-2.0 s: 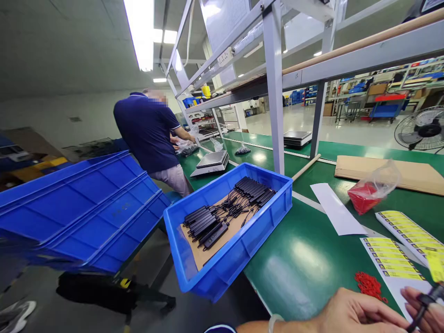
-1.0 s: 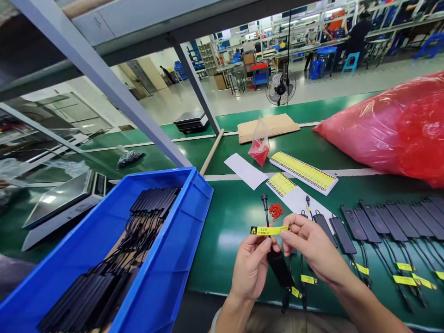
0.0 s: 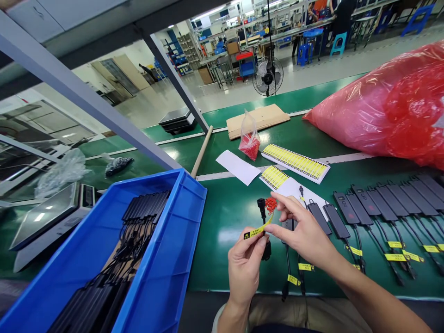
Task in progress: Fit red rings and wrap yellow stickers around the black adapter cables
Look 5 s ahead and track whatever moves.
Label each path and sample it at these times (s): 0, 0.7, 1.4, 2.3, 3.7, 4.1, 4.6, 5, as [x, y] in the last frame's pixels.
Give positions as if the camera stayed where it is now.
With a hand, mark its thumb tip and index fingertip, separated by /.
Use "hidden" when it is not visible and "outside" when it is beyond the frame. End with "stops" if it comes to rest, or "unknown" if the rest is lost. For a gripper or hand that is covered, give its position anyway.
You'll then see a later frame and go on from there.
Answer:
black power adapter with cable: [266, 246] [274, 235] [273, 242] [276, 239] stops
yellow sticker: [257, 230] [264, 237] [263, 232] [266, 236] stops
left hand: [265, 239]/[266, 231] [251, 238]/[253, 243] [251, 231]/[253, 235] [254, 234]/[255, 240] [253, 237]/[256, 242] stops
right hand: [266, 225]/[268, 200] [271, 232]/[275, 235] [270, 232]/[272, 233] [278, 237]/[275, 237] [279, 242]/[276, 240] stops

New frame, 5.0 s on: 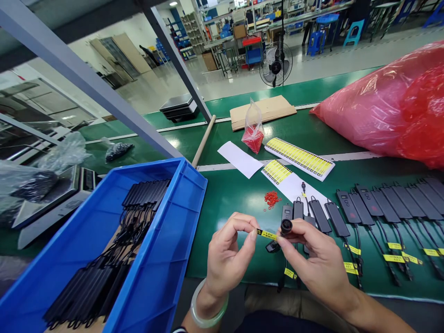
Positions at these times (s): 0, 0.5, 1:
black power adapter with cable: [279, 239] [277, 243] [275, 221]
left hand: [254, 232]/[256, 238] [266, 235]/[263, 250] [235, 232]/[243, 243]
right hand: [279, 238]/[278, 235] [278, 244]/[283, 228] [262, 264]/[258, 274]

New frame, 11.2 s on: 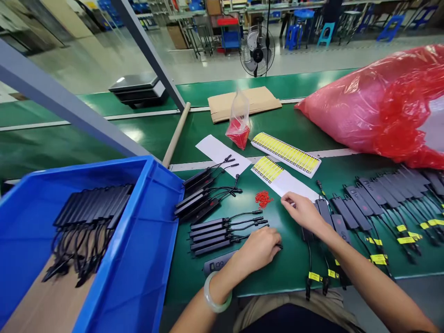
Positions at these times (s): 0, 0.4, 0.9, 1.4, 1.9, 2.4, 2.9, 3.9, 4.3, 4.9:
black power adapter with cable: [219, 265] [215, 261] [212, 260] [213, 260] [213, 264] [207, 261] stops
black power adapter with cable: [207, 224] [207, 224] [207, 224] [207, 224] [207, 224] [207, 224] [209, 223] [199, 227] [194, 227] [194, 227]
left hand: [279, 250]/[280, 250] [273, 233]/[275, 234] [270, 224]/[270, 219] [272, 227]/[275, 225] [270, 233]/[271, 236] [259, 216]/[263, 216] [260, 217]/[265, 210] [253, 214]/[254, 212] [255, 225]/[258, 222] [257, 220]/[263, 215]
right hand: [284, 203]/[282, 206] [273, 196]/[271, 200] [277, 209]/[275, 212] [277, 224]/[274, 224] [276, 227]/[273, 226] [273, 194]/[270, 198] [266, 212]/[264, 214] [273, 198]/[272, 200] [272, 199]/[269, 203] [266, 213]/[265, 215]

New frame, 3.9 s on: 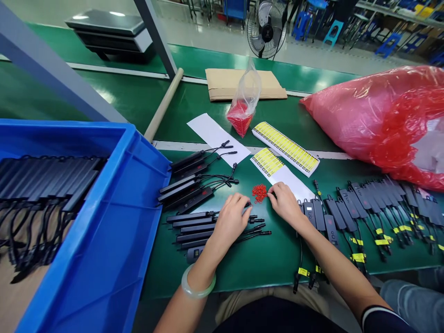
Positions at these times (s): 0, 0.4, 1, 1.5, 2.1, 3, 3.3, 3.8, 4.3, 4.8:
left hand: [250, 207]/[252, 206] [250, 219]/[254, 216] [255, 214]/[262, 209] [253, 213]/[259, 211] [247, 214]/[251, 217] [260, 229]/[258, 230] [259, 223]/[260, 223] [261, 223]/[263, 224] [258, 221]/[263, 220] [253, 216]/[256, 219]
right hand: [270, 193]/[269, 195] [270, 194]/[266, 197] [264, 208]/[262, 210] [260, 213]/[256, 216] [253, 214]/[251, 212] [256, 205]/[254, 208] [272, 215]/[269, 218] [269, 217]/[266, 217] [267, 219]/[263, 219] [263, 216]/[260, 214]

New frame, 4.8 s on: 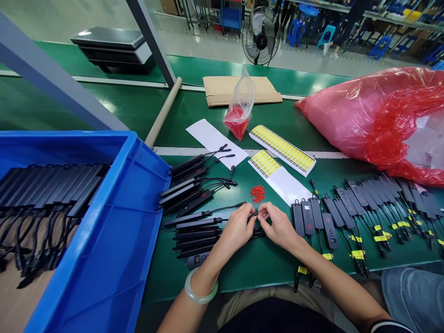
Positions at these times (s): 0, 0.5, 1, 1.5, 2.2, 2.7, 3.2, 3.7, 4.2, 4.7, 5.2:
left hand: [252, 216]/[255, 219] [255, 227]/[254, 231] [254, 225]/[256, 226] [255, 217]/[257, 218] [255, 217]/[260, 212] [255, 217]/[257, 214] [253, 224]/[256, 229] [258, 214]/[263, 210] [259, 214]/[263, 209] [258, 213]/[264, 205] [257, 215]/[259, 215]
right hand: [261, 215]/[258, 214] [261, 202]/[259, 204] [262, 203]/[260, 205] [266, 203]/[262, 205] [262, 213]/[258, 213] [273, 197]/[271, 200] [268, 196]/[265, 198] [272, 192]/[268, 194] [273, 192]/[269, 194] [263, 207]/[260, 207] [262, 214]/[257, 208]

